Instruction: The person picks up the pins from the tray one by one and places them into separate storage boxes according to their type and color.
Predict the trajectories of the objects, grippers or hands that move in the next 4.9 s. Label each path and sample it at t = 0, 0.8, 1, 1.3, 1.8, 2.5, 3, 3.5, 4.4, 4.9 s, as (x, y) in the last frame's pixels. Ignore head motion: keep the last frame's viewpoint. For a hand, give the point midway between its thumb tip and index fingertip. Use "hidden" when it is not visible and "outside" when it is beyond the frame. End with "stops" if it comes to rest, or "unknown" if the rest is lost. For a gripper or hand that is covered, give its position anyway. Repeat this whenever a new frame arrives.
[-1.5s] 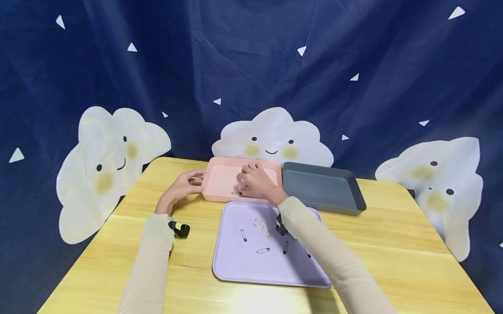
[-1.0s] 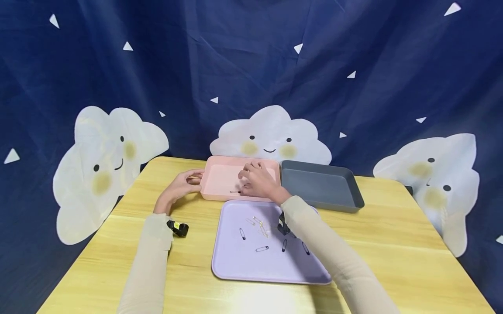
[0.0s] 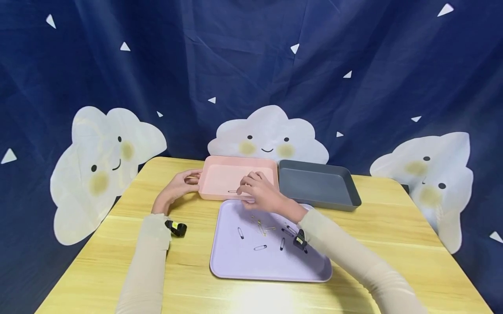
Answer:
right hand: (239, 198) (239, 233) (240, 237) stops

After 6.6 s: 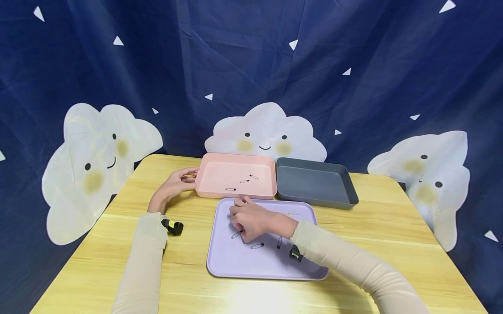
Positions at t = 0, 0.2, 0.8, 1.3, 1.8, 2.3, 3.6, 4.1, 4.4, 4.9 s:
black safety pin: (237, 235) (237, 235) (236, 233) (247, 225) (255, 208) (261, 187) (258, 180) (258, 180) (258, 182) hidden
right hand: (243, 233) (242, 234) (243, 232) (251, 226) (259, 210) (264, 189) (263, 176) (262, 180) (262, 182) (254, 179)

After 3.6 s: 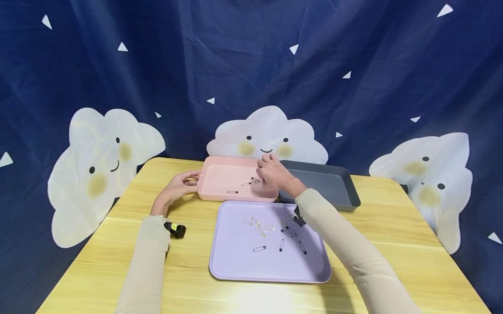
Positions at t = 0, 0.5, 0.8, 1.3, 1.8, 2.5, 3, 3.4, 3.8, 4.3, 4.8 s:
right hand: (265, 179) (264, 182) (263, 185) (256, 181) (258, 179) (274, 194) (283, 216) (287, 227) (292, 232) stops

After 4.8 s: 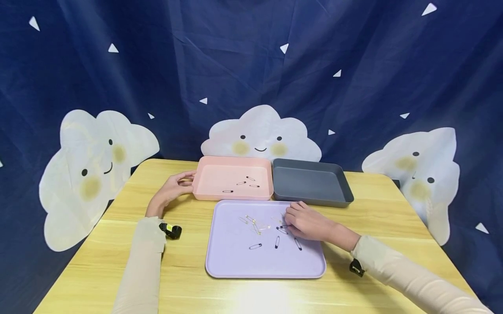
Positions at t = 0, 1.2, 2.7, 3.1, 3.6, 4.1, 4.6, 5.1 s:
black safety pin: (284, 227) (284, 227) (263, 182) (257, 178) (248, 172) (236, 179) stops
right hand: (288, 227) (289, 228) (266, 182) (260, 177) (250, 172) (238, 174) (240, 172) (245, 176)

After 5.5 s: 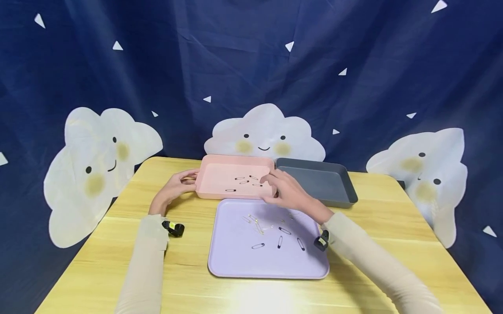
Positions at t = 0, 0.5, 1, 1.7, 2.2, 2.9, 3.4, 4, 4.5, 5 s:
black safety pin: (284, 230) (284, 230) (284, 230) (284, 230) (283, 231) (281, 224) (281, 223) (283, 227) (283, 229) (280, 218)
right hand: (260, 191) (274, 215) (283, 228) (286, 232) (286, 234) (285, 227) (285, 227) (288, 230) (287, 232) (285, 221)

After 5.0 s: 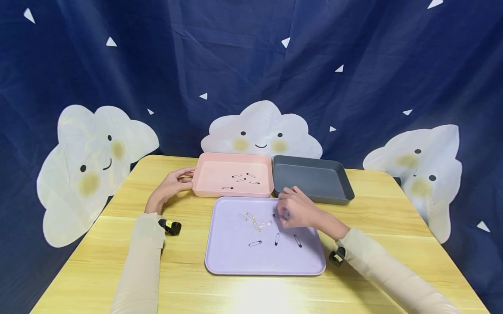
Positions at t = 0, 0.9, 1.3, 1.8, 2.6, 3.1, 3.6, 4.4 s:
black safety pin: (277, 215) (257, 181) (251, 175) (247, 177) (247, 181) stops
right hand: (282, 218) (261, 182) (254, 177) (251, 179) (249, 180) (252, 183) (258, 196) (275, 228)

